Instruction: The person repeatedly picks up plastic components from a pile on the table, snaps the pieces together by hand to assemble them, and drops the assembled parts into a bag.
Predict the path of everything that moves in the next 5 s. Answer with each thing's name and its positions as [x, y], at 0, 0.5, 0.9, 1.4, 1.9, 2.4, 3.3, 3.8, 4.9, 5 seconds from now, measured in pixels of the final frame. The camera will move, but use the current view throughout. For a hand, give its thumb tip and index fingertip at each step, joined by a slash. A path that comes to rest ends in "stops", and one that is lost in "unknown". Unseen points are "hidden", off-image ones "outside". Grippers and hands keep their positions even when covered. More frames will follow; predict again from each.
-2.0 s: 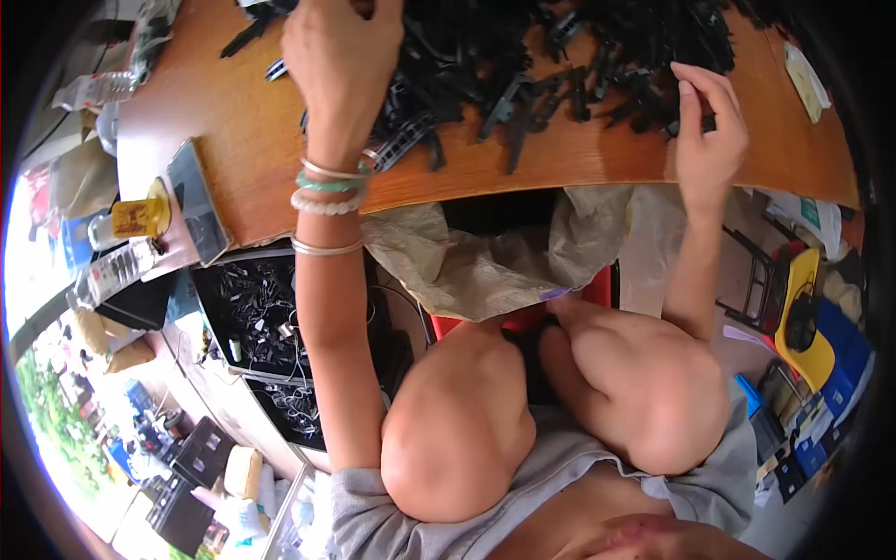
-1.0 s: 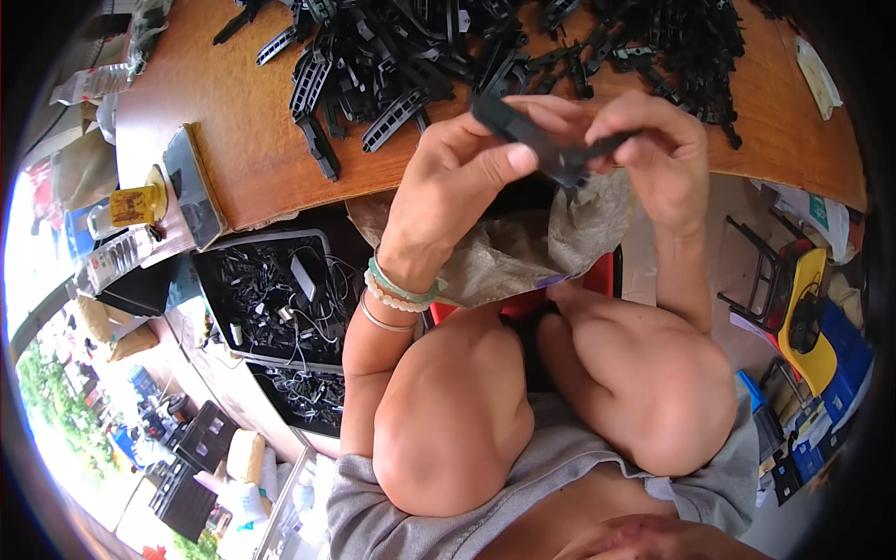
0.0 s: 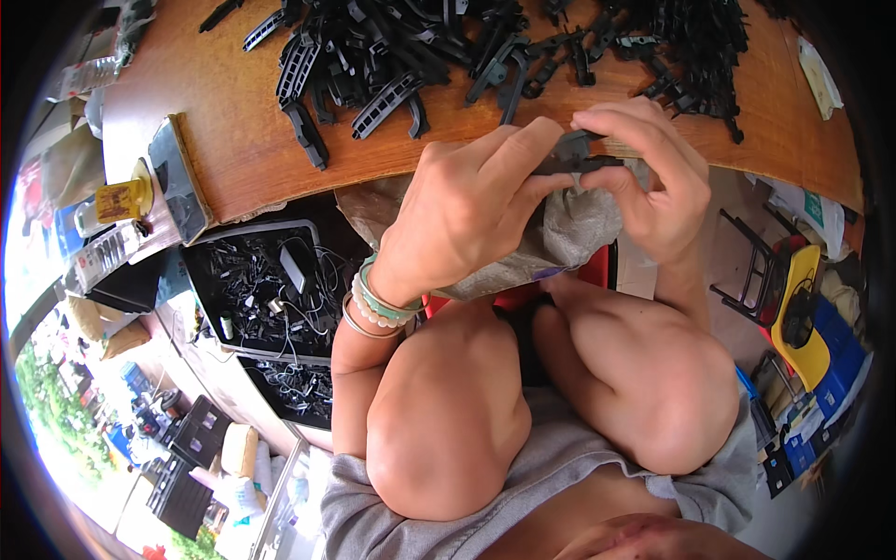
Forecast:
black ribbed plastic housing: hidden hidden [517, 74] [512, 60] [562, 117] [581, 138] hidden hidden hidden hidden
slim black plastic lever: hidden hidden hidden [617, 41] [598, 131] [605, 144] hidden hidden hidden hidden
black ribbed plastic housing: hidden hidden hidden hidden hidden hidden [470, 89] [528, 127] [561, 141] [562, 139]
slim black plastic lever: hidden hidden hidden hidden hidden hidden [585, 90] [570, 156] [598, 146] [601, 143]
left hand: [551, 175]/[551, 132] [560, 175]/[553, 135] [502, 126]/[525, 106] [501, 75]/[495, 38] [565, 150]/[564, 97] [564, 164]/[573, 120] [459, 117]/[449, 110] [536, 156]/[527, 99] [547, 165]/[550, 120] [550, 163]/[552, 120]
right hand: [579, 168]/[581, 116] [588, 165]/[593, 121] [597, 69]/[579, 56] [608, 65]/[609, 45] [581, 137]/[585, 118] [582, 154]/[598, 113] [576, 107]/[573, 66] [588, 145]/[561, 101] [579, 148]/[585, 105] [580, 149]/[588, 106]

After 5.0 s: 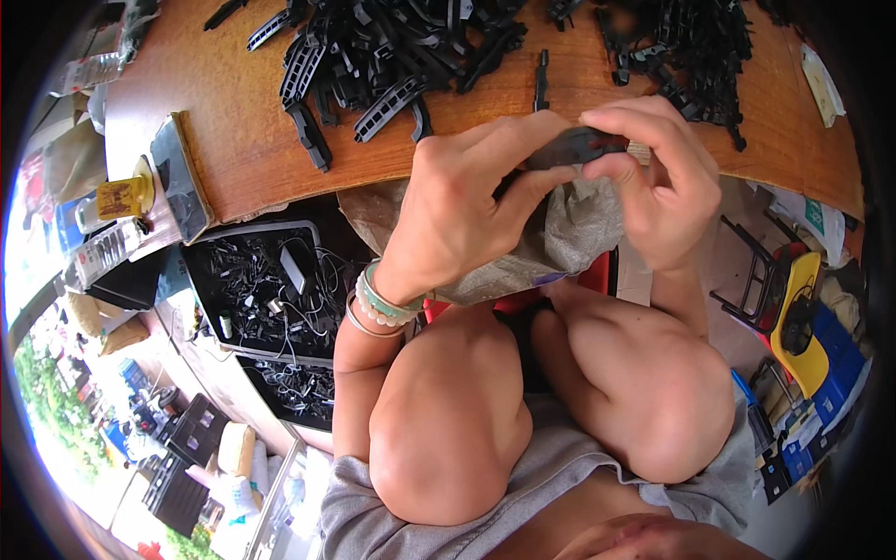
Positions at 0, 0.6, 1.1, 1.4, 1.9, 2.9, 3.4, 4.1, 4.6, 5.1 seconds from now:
black ribbed plastic housing: hidden hidden [475, 71] [535, 86] [555, 110] [575, 137] [535, 173] hidden hidden hidden
slim black plastic lever: [542, 81] [542, 81] [613, 58] [639, 98] [595, 121] [603, 145] [568, 177] hidden hidden hidden
black ribbed plastic housing: hidden hidden hidden hidden hidden hidden hidden [431, 90] [497, 104] [535, 110]
slim black plastic lever: hidden hidden hidden hidden hidden hidden hidden [603, 54] [648, 46] [568, 130]
left hand: [551, 170]/[554, 126] [487, 83]/[479, 80] [495, 91]/[458, 63] [499, 80]/[502, 70] [571, 144]/[566, 94] [562, 167]/[563, 115] [520, 177]/[505, 141] [391, 102]/[402, 86] [449, 105]/[494, 78] [517, 106]/[531, 87]
right hand: [581, 155]/[590, 113] [603, 85]/[587, 77] [618, 92]/[612, 61] [645, 120]/[631, 81] [606, 120]/[593, 102] [580, 153]/[593, 104] [563, 184]/[551, 145] [613, 57]/[601, 34] [637, 74]/[622, 51] [567, 139]/[568, 115]

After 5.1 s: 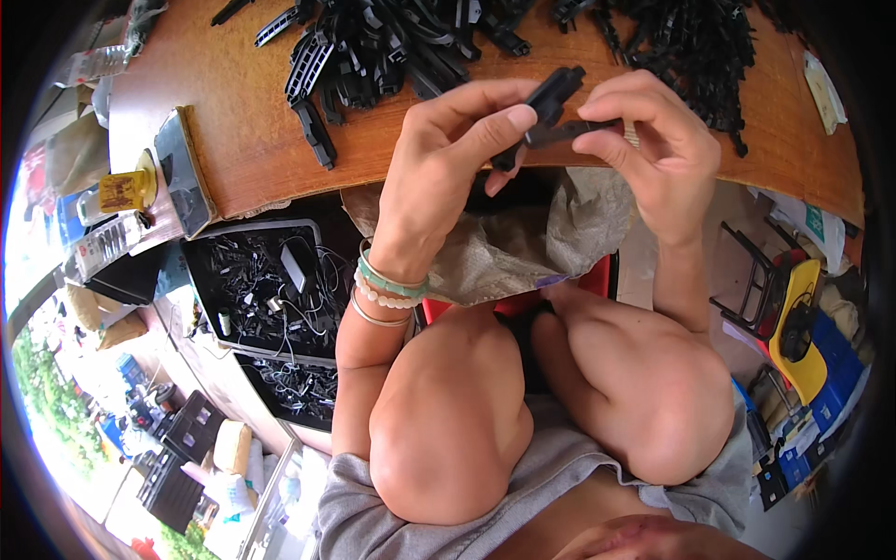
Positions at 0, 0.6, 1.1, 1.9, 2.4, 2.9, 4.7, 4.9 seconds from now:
black ribbed plastic housing: [539, 112] [541, 129] [547, 142] hidden hidden hidden hidden hidden
black ribbed plastic housing: hidden [433, 93] [433, 93] [430, 111] [493, 103] [549, 131] hidden hidden
slim black plastic lever: hidden hidden hidden [628, 65] [591, 82] [584, 144] hidden hidden
black ribbed plastic housing: hidden hidden hidden hidden hidden hidden [498, 84] [523, 94]
slim black plastic lever: hidden hidden hidden hidden [575, 51] [575, 51] [584, 111] [557, 134]
left hand: [522, 108]/[536, 90] [546, 168]/[538, 110] [548, 162]/[542, 118] [454, 121]/[415, 118] [478, 102]/[479, 99] [558, 170]/[552, 106] [482, 92]/[478, 69] [509, 92]/[516, 69]
right hand: [571, 141]/[572, 118] [566, 148]/[579, 85] [563, 149]/[576, 111] [645, 64]/[646, 46] [604, 109]/[605, 98] [571, 146]/[574, 128] [596, 116]/[592, 95] [573, 137]/[565, 119]

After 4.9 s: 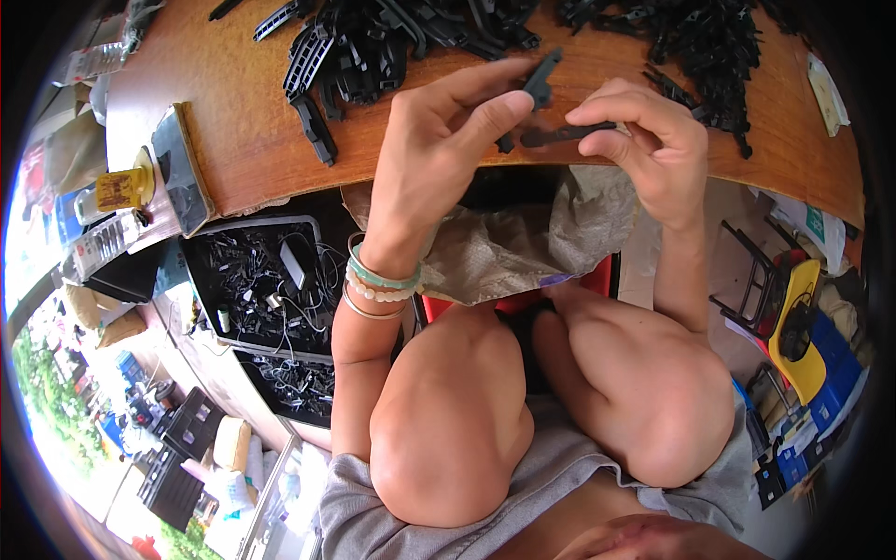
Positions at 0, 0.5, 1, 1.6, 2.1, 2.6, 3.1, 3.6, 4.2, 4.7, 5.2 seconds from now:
black ribbed plastic housing: [532, 91] [555, 119] [561, 130] hidden hidden hidden hidden hidden hidden hidden hidden
slim black plastic lever: [567, 133] [588, 136] [593, 138] hidden hidden hidden hidden hidden hidden hidden hidden
black ribbed plastic housing: hidden hidden hidden hidden [487, 84] [506, 82] [544, 112] [552, 126] [554, 137] hidden hidden
slim black plastic lever: hidden hidden hidden [628, 35] [601, 70] [589, 112] [575, 124] [587, 141] [592, 137] hidden hidden
black ribbed plastic housing: hidden hidden hidden hidden hidden hidden [444, 53] [444, 53] [444, 53] [456, 61] [496, 72]
slim black plastic lever: hidden hidden hidden hidden hidden hidden hidden hidden hidden [665, 117] [571, 111]
left hand: [518, 89]/[524, 65] [555, 148]/[551, 101] [557, 151]/[552, 111] [463, 74]/[476, 47] [479, 116]/[493, 91] [494, 69]/[507, 56] [562, 154]/[548, 98] [557, 154]/[550, 104] [567, 171]/[554, 124] [447, 83]/[456, 67] [490, 89]/[473, 88]
right hand: [582, 136]/[575, 118] [582, 130]/[602, 83] [573, 148]/[584, 111] [596, 55]/[599, 40] [597, 78]/[603, 65] [606, 112]/[604, 90] [587, 122]/[585, 105] [579, 140]/[583, 87] [577, 140]/[586, 107] [675, 108]/[666, 89] [592, 124]/[585, 100]

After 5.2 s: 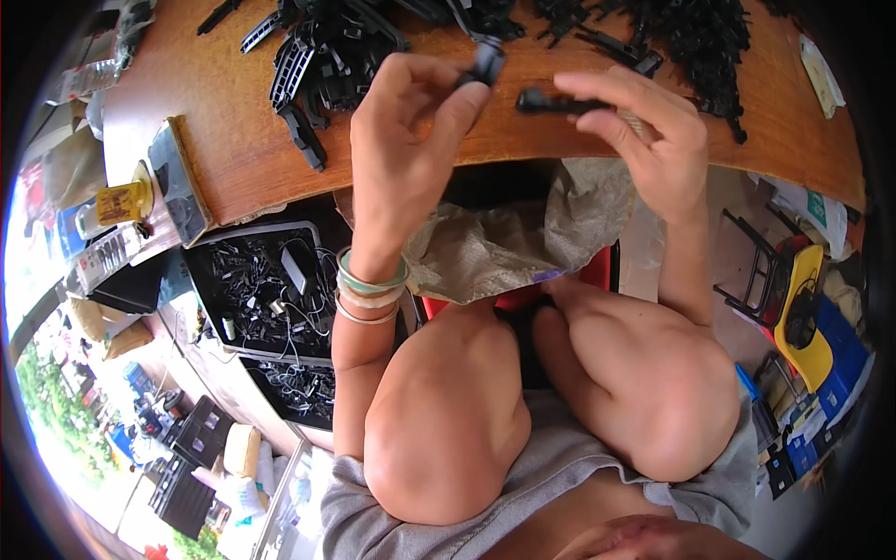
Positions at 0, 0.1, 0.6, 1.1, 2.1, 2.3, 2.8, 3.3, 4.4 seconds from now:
black ribbed plastic housing: [480, 67] [530, 101] [541, 115] [550, 135] hidden hidden hidden hidden hidden
slim black plastic lever: [560, 104] [549, 148] [563, 130] [586, 136] hidden hidden hidden hidden hidden
black ribbed plastic housing: hidden hidden hidden hidden hidden outside [503, 47] [539, 49] [569, 110]
slim black plastic lever: hidden hidden hidden hidden [620, 57] [609, 67] [623, 44] [601, 48] [610, 110]
left hand: [476, 86]/[460, 85] [511, 98]/[507, 99] [552, 154]/[545, 104] [557, 162]/[549, 113] outside outside [471, 20]/[489, 30] [522, 40]/[539, 30] [577, 133]/[571, 92]
right hand: [582, 116]/[574, 91] [579, 150]/[571, 124] [576, 136]/[574, 112] [573, 143]/[577, 102] [599, 52]/[606, 36] [603, 61]/[604, 39] [620, 23]/outside [603, 48]/[589, 16] [583, 111]/[598, 70]

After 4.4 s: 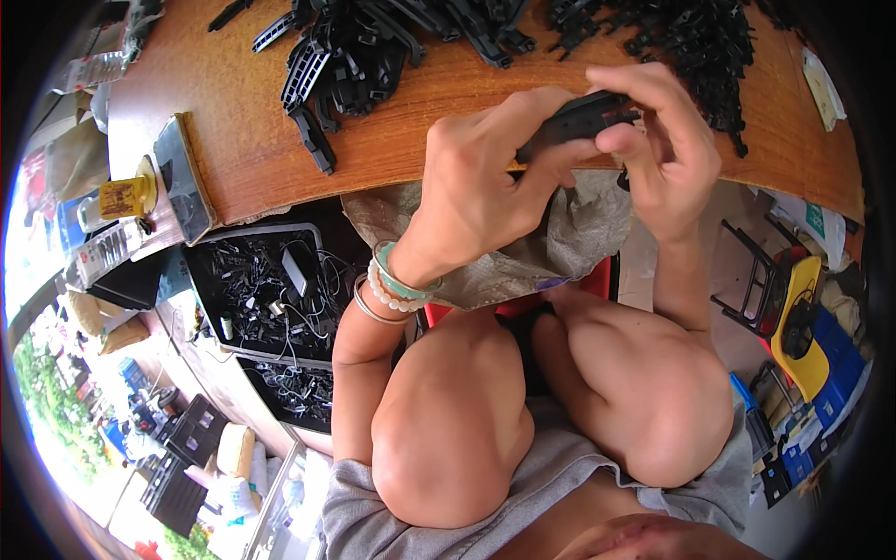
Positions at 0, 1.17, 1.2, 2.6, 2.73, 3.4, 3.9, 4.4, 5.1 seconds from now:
black ribbed plastic housing: hidden hidden hidden [564, 146] [533, 209] hidden hidden hidden hidden
slim black plastic lever: [624, 176] [616, 95] [615, 96] [604, 148] [539, 212] hidden hidden hidden hidden
black ribbed plastic housing: hidden hidden hidden hidden hidden [601, 99] [568, 99] [584, 119] [580, 138]
slim black plastic lever: hidden hidden hidden [664, 82] [664, 82] [636, 100] [594, 120] [605, 138] [614, 141]
left hand: [578, 145]/[573, 105] [486, 11]/[467, 8] [475, 13]/[464, 12] [562, 162]/[566, 126] [547, 138]/[537, 125] [561, 97]/[565, 95] [567, 130]/[567, 98] [577, 156]/[578, 100] [574, 161]/[569, 120]
right hand: [584, 125]/[599, 85] [608, 115]/[610, 98] [612, 112]/[612, 95] [579, 171]/[583, 129] [567, 198]/[560, 165] [626, 109]/[632, 77] [595, 125]/[595, 109] [595, 145]/[607, 129] [597, 134]/[611, 98]

